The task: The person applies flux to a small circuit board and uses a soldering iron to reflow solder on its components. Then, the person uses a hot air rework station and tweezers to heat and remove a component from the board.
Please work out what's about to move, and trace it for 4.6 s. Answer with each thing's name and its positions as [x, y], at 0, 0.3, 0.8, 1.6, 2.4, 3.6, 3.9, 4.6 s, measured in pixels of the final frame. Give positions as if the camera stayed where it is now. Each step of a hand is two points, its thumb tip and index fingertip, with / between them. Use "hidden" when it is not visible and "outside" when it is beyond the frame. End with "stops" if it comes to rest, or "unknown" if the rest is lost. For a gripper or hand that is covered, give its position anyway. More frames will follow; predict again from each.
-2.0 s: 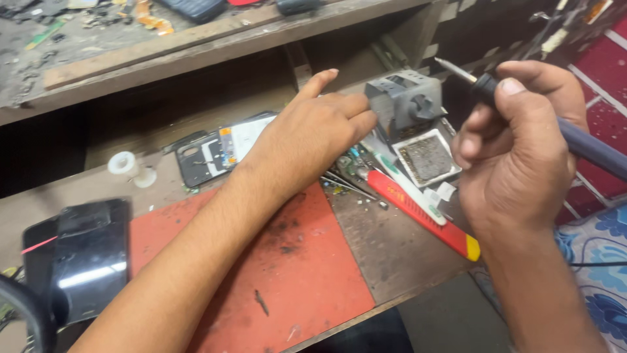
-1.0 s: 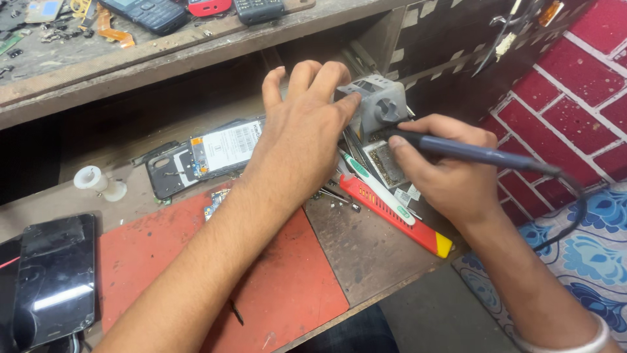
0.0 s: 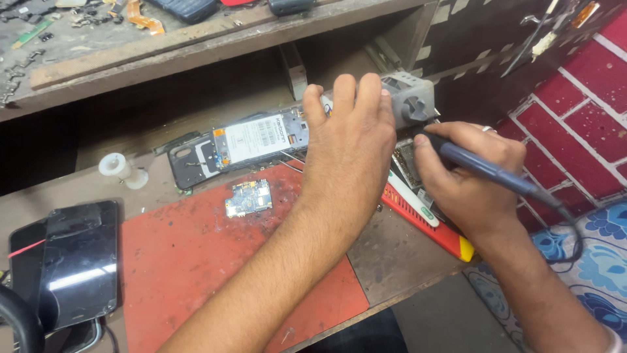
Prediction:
blue-handled soldering iron: [475, 165] [477, 169] [484, 163] [376, 167] [338, 198] [337, 201] stops
left hand: [375, 136]/[375, 91] [375, 139]/[375, 89] [371, 143]/[375, 88] [172, 182]/[184, 151] [215, 210]/[205, 187] [217, 214]/[201, 185] stops
right hand: [421, 135]/[428, 128] [425, 139]/[431, 130] [431, 139]/[434, 130] [320, 168]/[307, 161] [274, 215]/[273, 202] [272, 216]/[273, 200] stops

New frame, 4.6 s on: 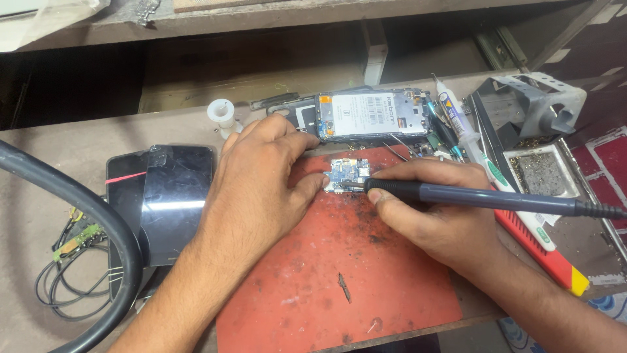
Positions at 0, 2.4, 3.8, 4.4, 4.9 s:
blue-handled soldering iron: [458, 195] [403, 89] [436, 112] [575, 14] [585, 133]
black hot air gun: hidden hidden outside outside [220, 48]
left hand: [320, 183]/[310, 148] outside unknown
right hand: [377, 195]/[379, 179] [256, 85]/[249, 81] [319, 102]/[304, 83] [601, 104]/[576, 91] [546, 121]/[527, 105]

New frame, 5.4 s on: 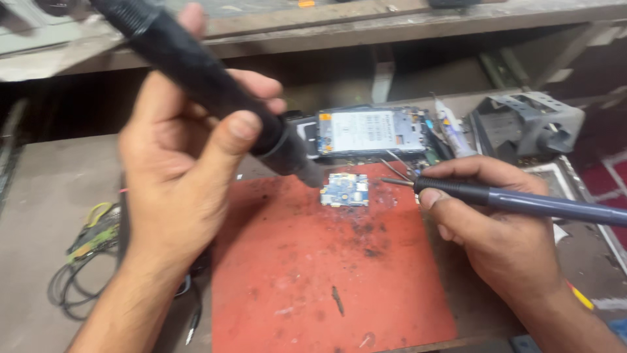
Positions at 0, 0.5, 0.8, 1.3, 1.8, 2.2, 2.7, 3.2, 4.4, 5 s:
blue-handled soldering iron: [519, 201] [578, 186] outside outside outside [605, 145] stops
black hot air gun: [211, 83] [285, 75] [405, 40] [410, 43] [348, 61] [275, 70] [204, 95] [185, 109] [190, 123] [184, 134]
metal tweezers: [398, 166] [398, 166] [398, 166] [398, 166] [398, 166] [429, 177] [406, 156] [418, 142] [401, 228] [400, 265]
left hand: [253, 120]/[198, 30] [336, 107]/[287, 27] [458, 79]/[416, 28] [461, 70]/[419, 6] [401, 83]/[361, 27] [329, 88]/[280, 37] [253, 112]/[206, 52] [231, 123]/[188, 70] [233, 136]/[189, 85] [201, 148]/[158, 108]
right hand: [429, 200]/[426, 178] [487, 178]/[495, 160] outside [596, 122]/[598, 121] [548, 148]/[573, 133] [462, 198]/[468, 195] [414, 167]/[413, 153] [422, 147]/[415, 130] [390, 202]/[374, 208] [414, 215]/[392, 229]

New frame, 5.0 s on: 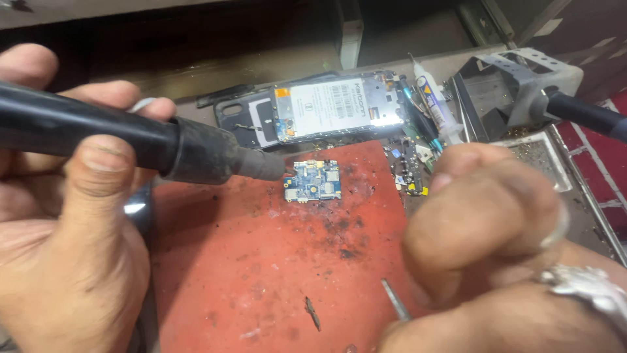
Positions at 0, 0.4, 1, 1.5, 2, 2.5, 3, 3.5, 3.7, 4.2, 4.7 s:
black hot air gun: [88, 129] [79, 131] [72, 118] [84, 125] [112, 130] [116, 129] [116, 128] [117, 130] [112, 128] [110, 129] [105, 128]
metal tweezers: hidden [407, 317] [362, 349] outside [393, 183] [380, 186] [382, 185] [383, 186] [384, 182] [380, 181] [372, 191]
left hand: [113, 149]/[45, 92] [121, 151]/[46, 91] [124, 136]/[52, 73] [138, 134]/[62, 64] [161, 148]/[94, 68] [172, 154]/[97, 70] [171, 151]/[87, 62] [174, 153]/[91, 63] [166, 151]/[80, 61] stops
right hand: [411, 233]/[382, 251] [345, 178]/[322, 196] [332, 156]/[302, 171] [352, 226]/[321, 244] [365, 194]/[362, 171] [363, 194]/[359, 170] [363, 194]/[360, 172] [362, 193]/[360, 171] [362, 192]/[360, 170] [358, 193]/[356, 167] [354, 201]/[350, 172]

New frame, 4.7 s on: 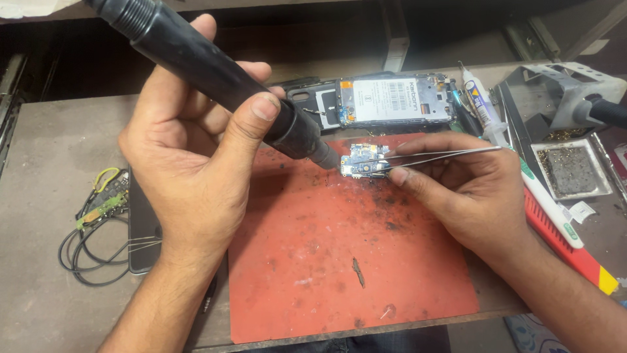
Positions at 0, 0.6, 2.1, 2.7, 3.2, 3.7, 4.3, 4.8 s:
black hot air gun: [225, 80] [232, 85] [239, 88] [234, 86] [229, 89] [224, 79] [229, 84] [237, 86]
left hand: [270, 100]/[211, 25] [275, 108]/[214, 28] [278, 107]/[215, 24] [267, 102]/[207, 29] [262, 103]/[204, 24] [256, 93]/[196, 15] [259, 104]/[201, 25] [270, 106]/[212, 35]

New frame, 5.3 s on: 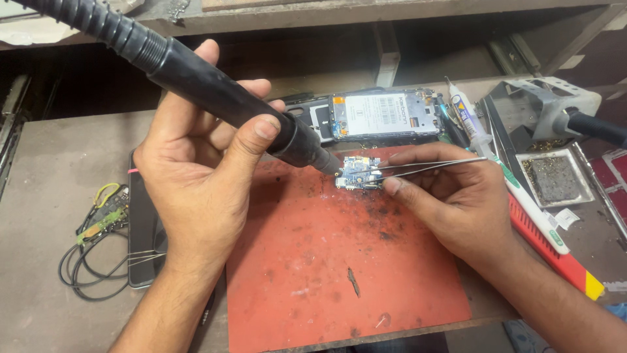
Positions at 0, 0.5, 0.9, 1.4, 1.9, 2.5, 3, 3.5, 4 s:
left hand: [269, 119]/[211, 48] [274, 125]/[217, 51] [267, 121]/[209, 54] [263, 118]/[209, 58] [265, 117]/[212, 54] [272, 126]/[218, 59] [274, 127]/[215, 55] [271, 120]/[211, 51] [266, 121]/[207, 48]

